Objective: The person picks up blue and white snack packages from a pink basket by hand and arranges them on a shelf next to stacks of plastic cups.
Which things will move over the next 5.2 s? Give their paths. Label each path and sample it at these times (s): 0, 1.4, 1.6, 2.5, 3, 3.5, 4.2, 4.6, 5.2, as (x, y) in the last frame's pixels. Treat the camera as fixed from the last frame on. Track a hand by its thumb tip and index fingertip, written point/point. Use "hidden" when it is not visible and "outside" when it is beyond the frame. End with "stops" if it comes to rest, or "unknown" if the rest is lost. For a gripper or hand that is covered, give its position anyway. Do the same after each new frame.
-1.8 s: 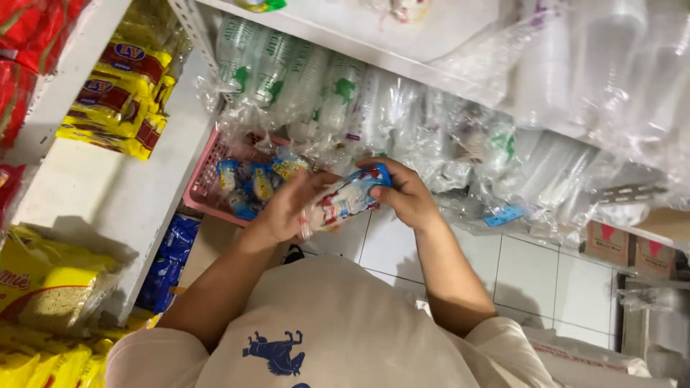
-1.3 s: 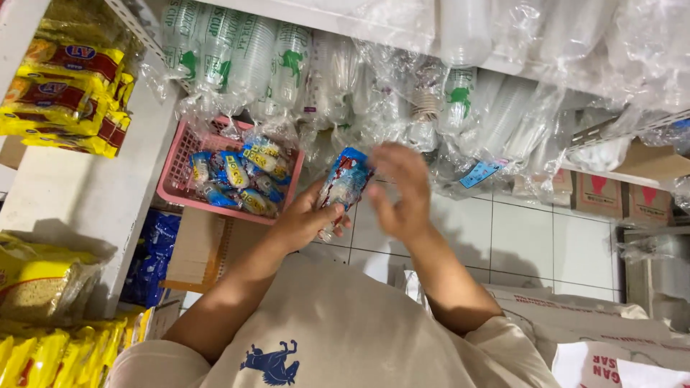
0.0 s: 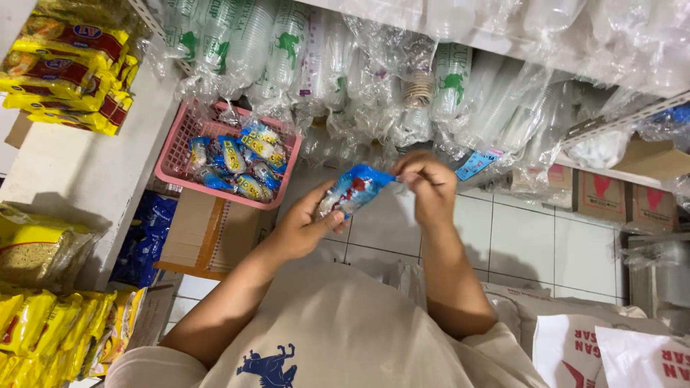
blue and white snack package: (354, 192) (337, 195) (334, 192) (263, 41) outside outside outside stops
left hand: (342, 215)/(346, 181) (324, 217)/(335, 205) (320, 214)/(332, 195) (253, 81)/(267, 83) (234, 36)/(245, 27) (241, 27)/(248, 19) (187, 102)/(194, 99) (162, 165)/(169, 164) (178, 216)/(183, 217)
right hand: (408, 177)/(404, 177) (351, 155)/(360, 156) (348, 159)/(349, 154) (266, 76)/(281, 40) outside outside (225, 40)/(207, 9) (268, 167)/(268, 160) (256, 155)/(267, 135)

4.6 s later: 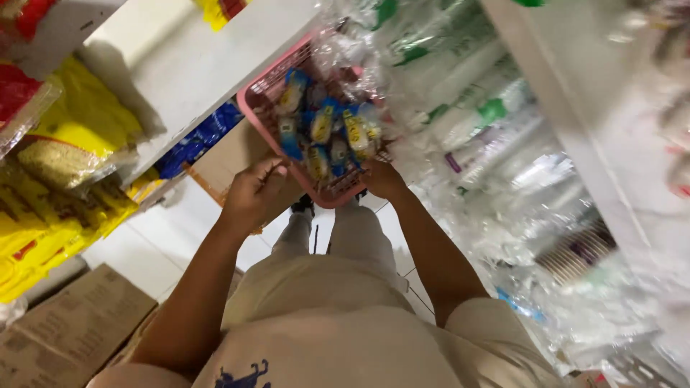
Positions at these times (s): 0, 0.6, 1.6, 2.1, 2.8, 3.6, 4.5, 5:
blue and white snack package: (358, 131) (363, 118) (388, 139) (463, 244) (454, 309) (455, 257) (421, 256) (351, 261)
left hand: (283, 172)/(287, 166) (259, 207)/(261, 202) (390, 209)/(403, 195) (474, 356)/(488, 340) outside outside outside (432, 315)/(432, 320)
right hand: (360, 175)/(363, 164) (350, 137)/(374, 123) (450, 284)/(457, 227) outside outside outside outside (427, 314)/(421, 316)

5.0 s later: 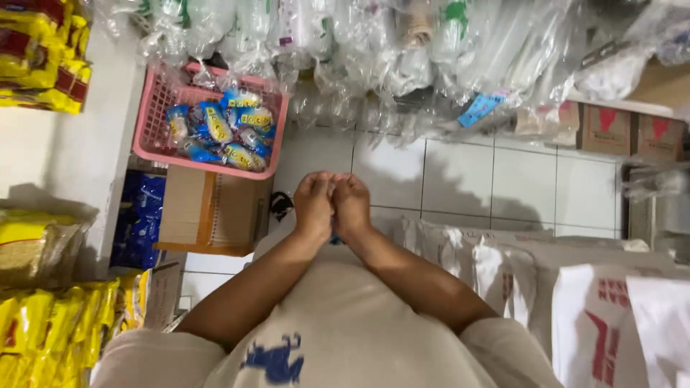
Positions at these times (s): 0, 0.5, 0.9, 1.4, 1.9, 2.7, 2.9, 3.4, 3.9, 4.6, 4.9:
blue and white snack package: (335, 237) (363, 215) stops
blue and white snack package: (199, 153) (199, 153) (199, 153) (189, 156) (201, 171) (278, 144) (324, 149) (399, 163) (429, 170) (346, 138) (277, 113)
left hand: (327, 167)/(335, 173) (271, 210)/(277, 213) (248, 212)/(254, 213) (195, 245)/(203, 244) (192, 240)/(200, 238) (278, 166)/(269, 149) (320, 176)/(312, 153) (399, 187)/(382, 144) (428, 202)/(410, 157) (336, 138)/(338, 117) (271, 111)/(270, 96)
right hand: (340, 178)/(334, 182) (376, 215)/(374, 213) (306, 200)/(303, 196) (209, 185)/(207, 163) (225, 178)/(222, 168) (313, 126)/(310, 121) (354, 117)/(352, 117) (430, 125)/(426, 108) (448, 129)/(441, 133) (362, 130)/(352, 118) (291, 147)/(295, 125)

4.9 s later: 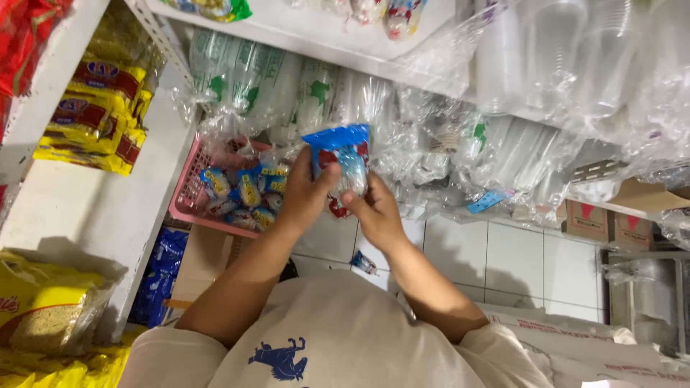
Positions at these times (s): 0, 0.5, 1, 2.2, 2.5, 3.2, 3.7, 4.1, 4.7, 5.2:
blue and white snack package: (341, 167) (297, 151) (312, 81) outside outside stops
blue and white snack package: hidden hidden hidden hidden hidden hidden (260, 173) (236, 179) (241, 158) (354, 154)
left hand: (334, 164)/(331, 148) (261, 134)/(277, 148) (245, 78)/(248, 62) (216, 89)/(226, 82) (201, 106)/(212, 100) (172, 247)/(176, 241) (184, 298)/(195, 292) (188, 242)/(194, 239) (217, 173)/(220, 166) (325, 191)/(323, 196)
right hand: (345, 196)/(346, 175) (305, 195)/(303, 180) (326, 118)/(337, 92) outside outside (255, 185)/(261, 181) (244, 185)/(252, 177) (255, 178)/(241, 182) (287, 155)/(273, 140) (409, 124)/(398, 116)

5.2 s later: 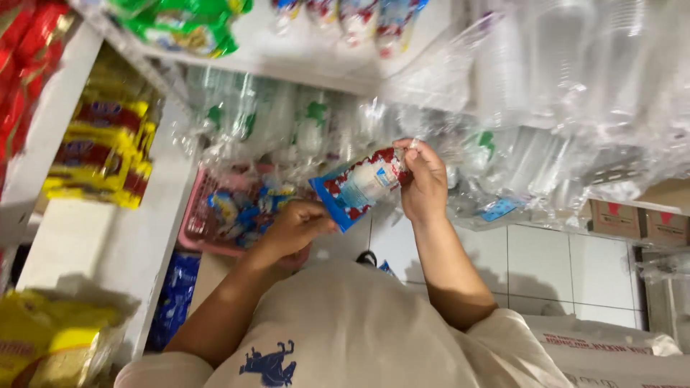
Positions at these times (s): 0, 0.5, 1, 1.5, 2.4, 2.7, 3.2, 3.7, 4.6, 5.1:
blue and white snack package: (361, 185) (459, 192) (436, 204) (372, 184) (325, 183) (342, 181) (385, 16) outside hidden hidden
left hand: (336, 223)/(334, 227) (429, 196)/(429, 210) (464, 216)/(457, 187) (383, 181)/(380, 166) (300, 175)/(295, 150) (332, 163)/(329, 135) (333, 31)/(330, 4) (330, 27)/(335, 5) (258, 292)/(249, 281) (270, 311)/(267, 304)
right hand: (412, 154)/(401, 147) (535, 156)/(520, 151) (485, 161)/(477, 145) (399, 206)/(395, 201) (354, 193)/(350, 180) (348, 188)/(350, 147) (392, 25)/outside (392, 11)/outside (306, 246)/(305, 243) (287, 243)/(290, 233)

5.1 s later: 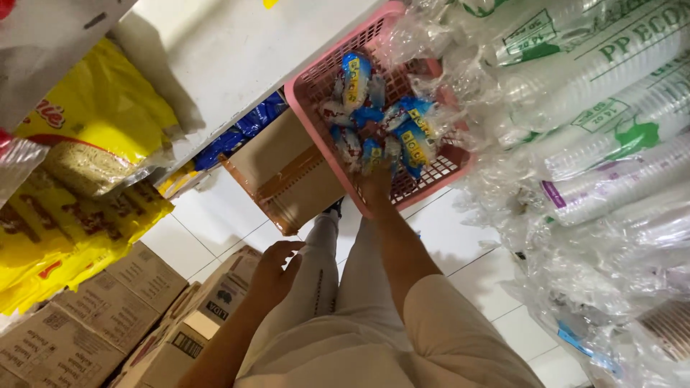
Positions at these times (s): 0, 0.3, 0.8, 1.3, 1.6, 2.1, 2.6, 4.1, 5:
blue and white snack package: (372, 157) (374, 175) (395, 284) outside outside outside outside outside outside
left hand: (298, 257)/(301, 244) (308, 253)/(311, 240) (369, 241)/(370, 225) outside outside outside outside (466, 340)/(455, 336) outside
right hand: (359, 168)/(370, 158) (378, 183)/(376, 168) (417, 330)/(380, 258) outside outside outside outside outside outside

